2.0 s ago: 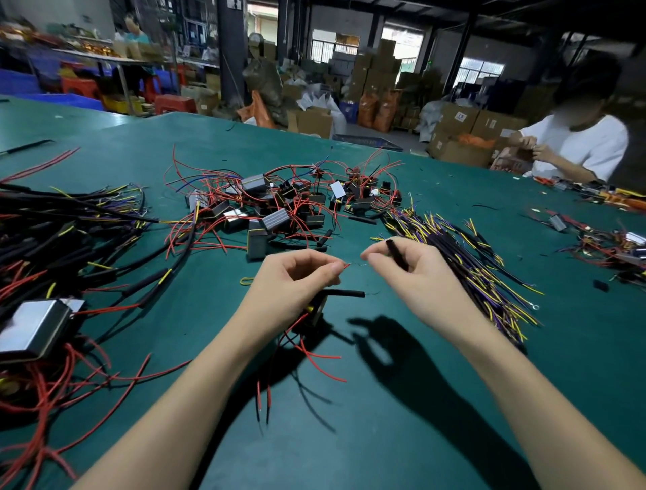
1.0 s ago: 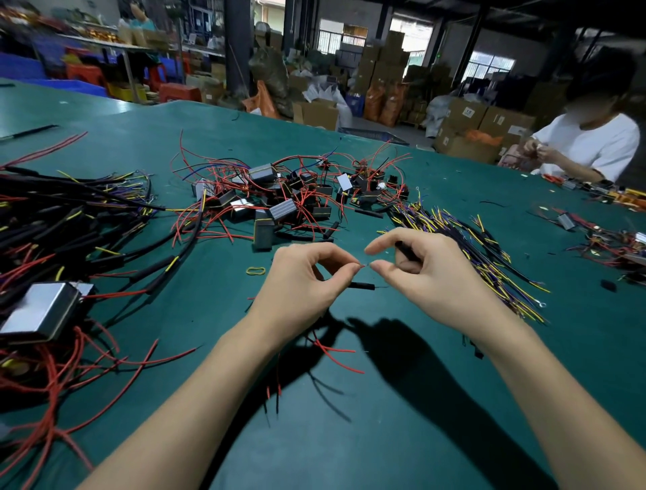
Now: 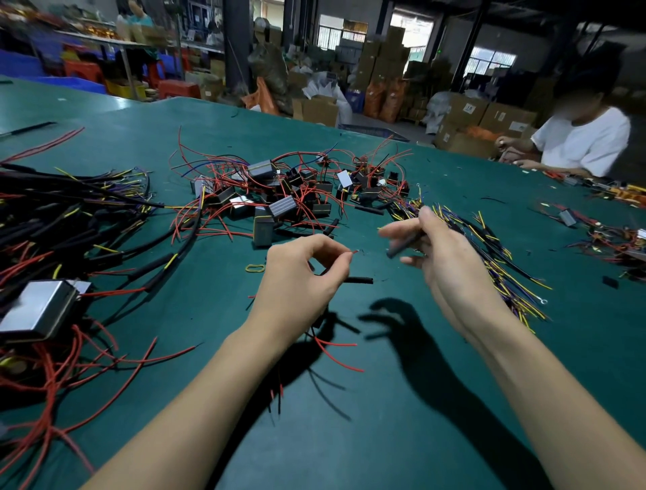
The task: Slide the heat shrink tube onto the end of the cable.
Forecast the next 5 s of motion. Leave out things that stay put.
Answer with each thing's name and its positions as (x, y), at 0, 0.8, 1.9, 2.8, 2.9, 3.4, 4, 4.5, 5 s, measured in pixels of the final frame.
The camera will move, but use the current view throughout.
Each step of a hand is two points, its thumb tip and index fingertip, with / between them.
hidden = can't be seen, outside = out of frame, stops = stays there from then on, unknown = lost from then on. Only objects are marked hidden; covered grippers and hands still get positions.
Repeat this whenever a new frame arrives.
small black module with red wires: (313, 317) (322, 319) (321, 326) (327, 332) (327, 331) (325, 323) (328, 322) (330, 314) (331, 314)
black heat shrink tube: (404, 243) (413, 252) (423, 263) (408, 280) (411, 277) (412, 250) (401, 250) (416, 241) (400, 246)
left hand: (346, 254)/(352, 260) (357, 256)/(361, 263) (358, 259)/(360, 265) (366, 267)/(368, 280) (365, 268)/(367, 280) (361, 257)/(361, 267) stops
right hand: (415, 208)/(380, 237) (372, 254)/(372, 255) (383, 257)/(377, 248) (387, 261)/(390, 267) (385, 258)/(390, 266) (438, 220)/(402, 235) (426, 220)/(395, 237) (437, 212)/(415, 232) (420, 218)/(398, 238)

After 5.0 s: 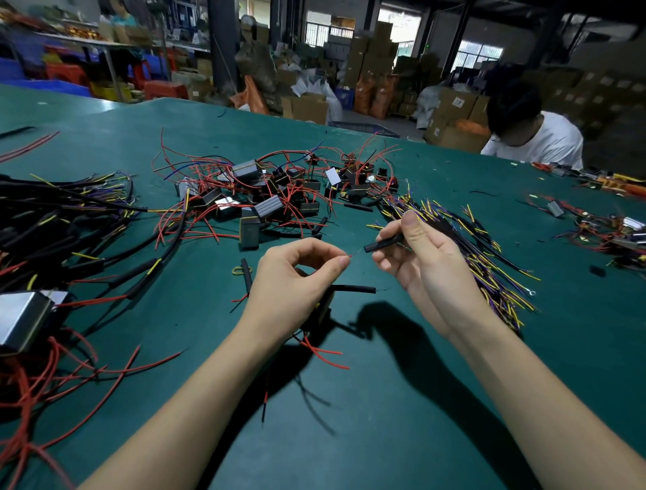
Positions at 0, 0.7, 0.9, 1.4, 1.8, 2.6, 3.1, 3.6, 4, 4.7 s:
black heat shrink tube: (385, 242) (389, 238) (387, 240) (383, 242) (369, 253) (355, 269) (359, 261) (345, 266) (338, 269) (310, 275)
left hand: (347, 256)/(347, 262) (345, 252)/(344, 259) (345, 253)/(345, 260) (346, 253)/(346, 261) (352, 263)/(348, 257) (331, 288)/(334, 286) (327, 293)/(332, 281) (334, 281)/(328, 286) (323, 284)/(318, 286) (345, 262)/(346, 271)
right hand: (403, 214)/(382, 235) (408, 212)/(388, 230) (406, 213)/(385, 231) (400, 214)/(381, 234) (383, 225)/(361, 243) (350, 244)/(330, 256) (348, 249)/(341, 262) (331, 271)/(323, 259) (355, 247)/(352, 255) (378, 217)/(361, 225)

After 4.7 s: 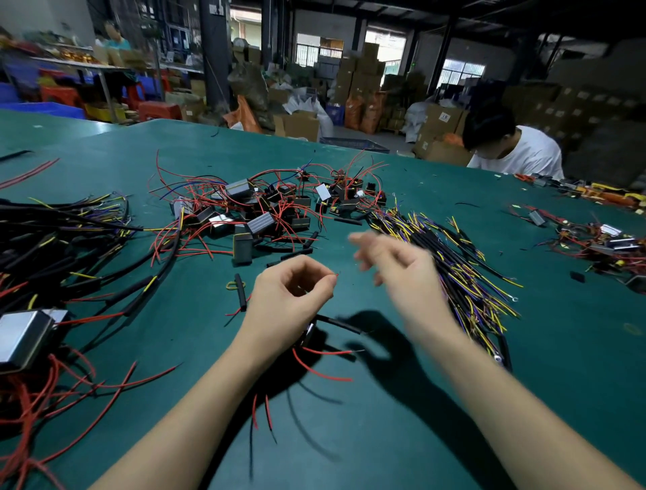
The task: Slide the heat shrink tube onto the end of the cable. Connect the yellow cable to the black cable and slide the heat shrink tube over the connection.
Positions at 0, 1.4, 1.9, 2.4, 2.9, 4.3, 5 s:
black heat shrink tube: (300, 290) (307, 291) (308, 284) (310, 278) (311, 272) (320, 283) hidden
black-sleeved cable with yellow and purple wires: hidden (396, 262) (403, 265) (391, 272) (382, 274) (396, 294) (398, 294)
left hand: (334, 277)/(334, 285) (342, 279)/(348, 279) (337, 272)/(342, 276) (335, 270)/(337, 274) (331, 272)/(322, 257) (341, 279)/(338, 271) (339, 271)/(348, 273)
right hand: (363, 233)/(348, 242) (401, 257)/(404, 252) (399, 261)/(405, 258) (387, 268)/(394, 264) (383, 271)/(374, 285) (353, 285)/(355, 290) (352, 278)/(351, 281)

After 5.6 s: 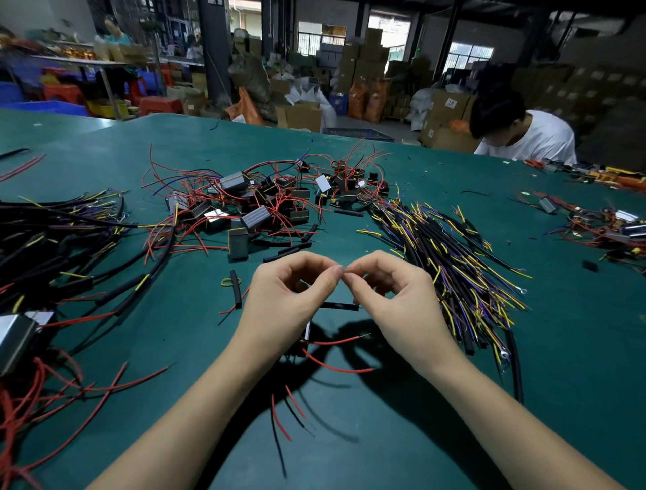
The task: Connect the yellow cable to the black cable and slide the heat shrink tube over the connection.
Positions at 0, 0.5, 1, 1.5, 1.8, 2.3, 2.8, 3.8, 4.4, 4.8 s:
black-sleeved cable with yellow and purple wires: (402, 295) (407, 302) (398, 296) (394, 300) (406, 290) (401, 298) (398, 299) (397, 309) stops
left hand: (340, 269)/(342, 275) (338, 269)/(339, 291) (350, 289)/(344, 283) (341, 284)/(331, 290) (344, 280)/(343, 290) (344, 283)/(335, 287) (336, 287)/(334, 298) (348, 306)/(341, 309) (347, 289)/(344, 276) (344, 286)/(342, 287)
right hand: (342, 276)/(344, 281) (354, 269)/(350, 279) (346, 283)/(348, 288) (354, 285)/(353, 289) (360, 272)/(357, 279) (346, 285)/(349, 285) (352, 275)/(357, 287) (349, 294)/(350, 305) (348, 284)/(345, 297) (350, 288)/(345, 297)

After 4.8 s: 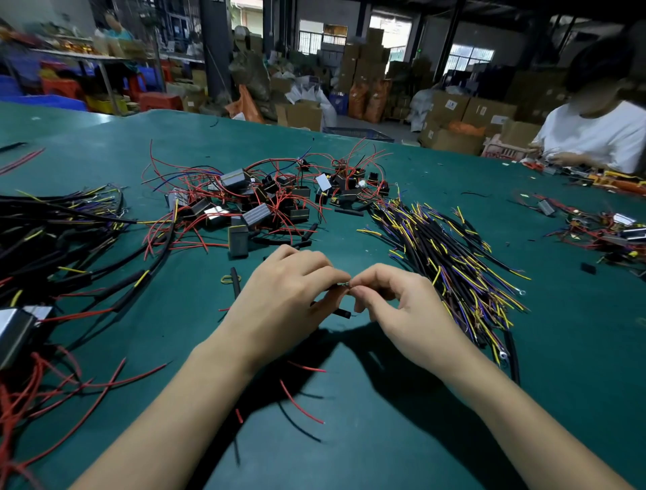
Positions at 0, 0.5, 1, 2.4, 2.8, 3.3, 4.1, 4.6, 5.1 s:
black heat shrink tube: (328, 289) (319, 292) (309, 295) hidden (312, 305) (317, 299) (323, 290) stops
black-sleeved cable with yellow and purple wires: (396, 303) (403, 304) (397, 300) (406, 291) (419, 292) (402, 300) stops
left hand: (344, 283)/(343, 285) (343, 285)/(343, 299) (346, 282)/(348, 290) (345, 278)/(351, 292) (345, 289)/(346, 308) (347, 273)/(356, 286) (361, 300)/(345, 286) (364, 323)/(358, 322) (336, 293)/(337, 284)
right hand: (351, 286)/(346, 295) (357, 275)/(367, 292) (352, 283)/(349, 281) (356, 273)/(360, 279) (367, 278)/(365, 285) (356, 283)/(359, 280) (363, 284)/(354, 267) (364, 280)/(358, 274) (362, 279)/(362, 272)

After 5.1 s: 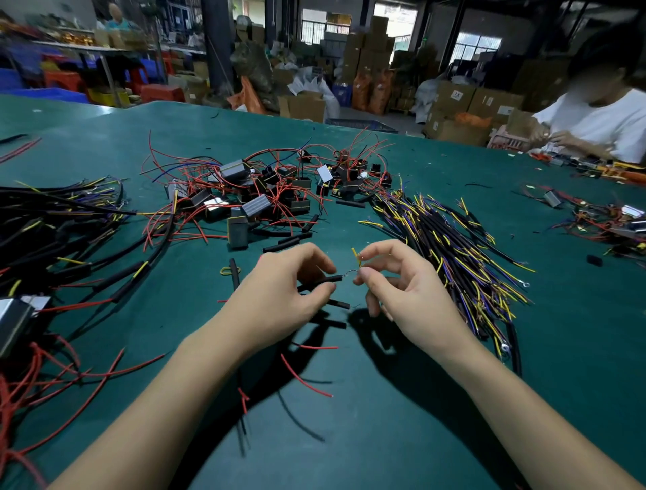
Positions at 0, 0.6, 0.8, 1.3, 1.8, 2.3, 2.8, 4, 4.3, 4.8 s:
left hand: (335, 284)/(336, 274) (341, 284)/(343, 281) (334, 282)/(338, 282) (345, 287)/(344, 268) (336, 267)/(335, 274) (345, 263)/(340, 270) (341, 265)/(339, 275) (342, 272)/(342, 271) stops
right hand: (361, 270)/(361, 262) (364, 277)/(355, 270) (359, 279)/(344, 271) (350, 278)/(351, 285) (352, 270)/(355, 280) (357, 268)/(357, 276) (357, 274)/(363, 282) (353, 270)/(353, 280) (357, 272)/(356, 279) (352, 270)/(352, 277)

